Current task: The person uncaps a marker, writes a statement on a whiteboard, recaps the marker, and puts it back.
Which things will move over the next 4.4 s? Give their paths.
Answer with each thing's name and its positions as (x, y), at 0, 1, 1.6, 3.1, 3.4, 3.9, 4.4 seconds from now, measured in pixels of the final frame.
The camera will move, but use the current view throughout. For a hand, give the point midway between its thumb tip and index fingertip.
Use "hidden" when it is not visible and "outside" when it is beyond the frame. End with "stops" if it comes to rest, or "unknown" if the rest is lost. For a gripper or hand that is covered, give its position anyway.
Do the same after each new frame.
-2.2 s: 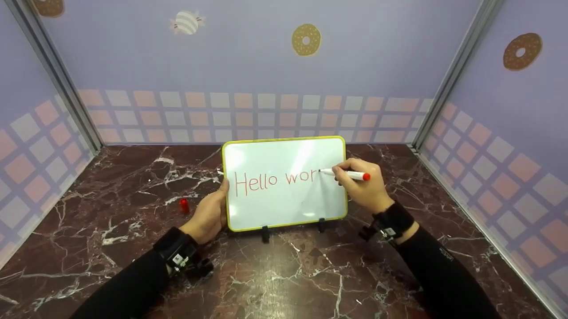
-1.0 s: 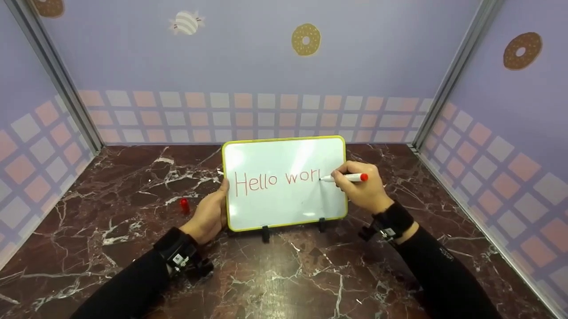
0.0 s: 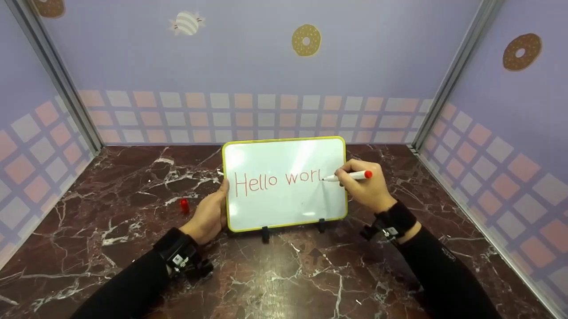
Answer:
white marker with red end: (348, 176) (356, 168) (355, 168) (352, 175) stops

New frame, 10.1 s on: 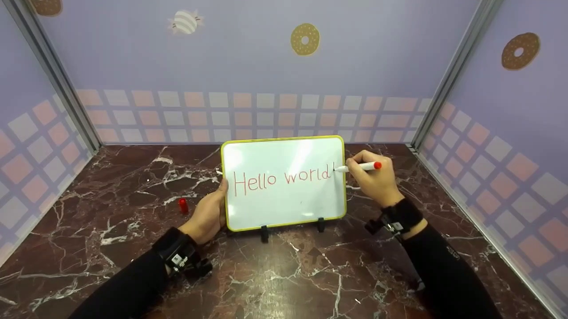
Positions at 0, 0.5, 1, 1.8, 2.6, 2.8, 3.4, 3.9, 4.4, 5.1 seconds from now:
white marker with red end: (358, 167) (358, 168) (358, 168) (359, 169) (358, 170) (357, 170) (358, 170) (358, 169) (358, 167) (346, 168)
left hand: (233, 175) (232, 175) (233, 174) (233, 175) (233, 175) (233, 175) (232, 175) (232, 174) (225, 172) (209, 167)
right hand: (347, 161) (347, 162) (348, 163) (348, 164) (347, 165) (347, 165) (347, 166) (348, 165) (345, 162) (335, 162)

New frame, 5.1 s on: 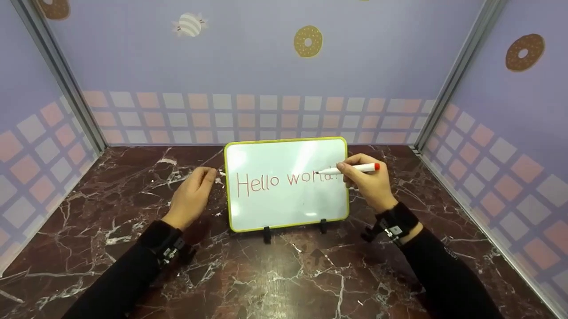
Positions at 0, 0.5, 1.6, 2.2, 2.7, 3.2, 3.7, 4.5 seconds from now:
white marker with red end: (349, 169) (340, 175) (319, 185) (313, 185) (312, 184) (312, 184) (310, 185) (308, 188)
red marker cap: hidden hidden hidden hidden hidden (226, 180) (245, 182) (262, 186)
left hand: (212, 168) (197, 179) (190, 199) (191, 204) (197, 183) (226, 171) (251, 179) (269, 184)
right hand: (337, 163) (328, 171) (315, 181) (312, 183) (311, 181) (310, 182) stops

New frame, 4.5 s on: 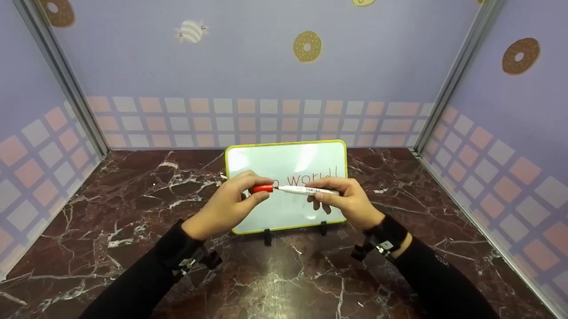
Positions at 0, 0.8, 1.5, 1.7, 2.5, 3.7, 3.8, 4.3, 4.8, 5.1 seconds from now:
white marker with red end: (308, 191) (306, 197) (305, 199) (304, 199) (301, 207) (299, 211) (298, 211) (304, 198) (327, 175) (345, 159)
red marker cap: (263, 188) (264, 195) (267, 198) (268, 199) (275, 202) (277, 205) (277, 205) (284, 190) (309, 163) (330, 145)
left hand: (269, 186) (271, 194) (273, 198) (275, 200) (279, 198) (278, 202) (276, 202) (264, 189) (240, 169) (225, 159)
right hand: (308, 189) (305, 195) (303, 196) (302, 197) (295, 204) (292, 208) (293, 208) (303, 197) (325, 173) (343, 158)

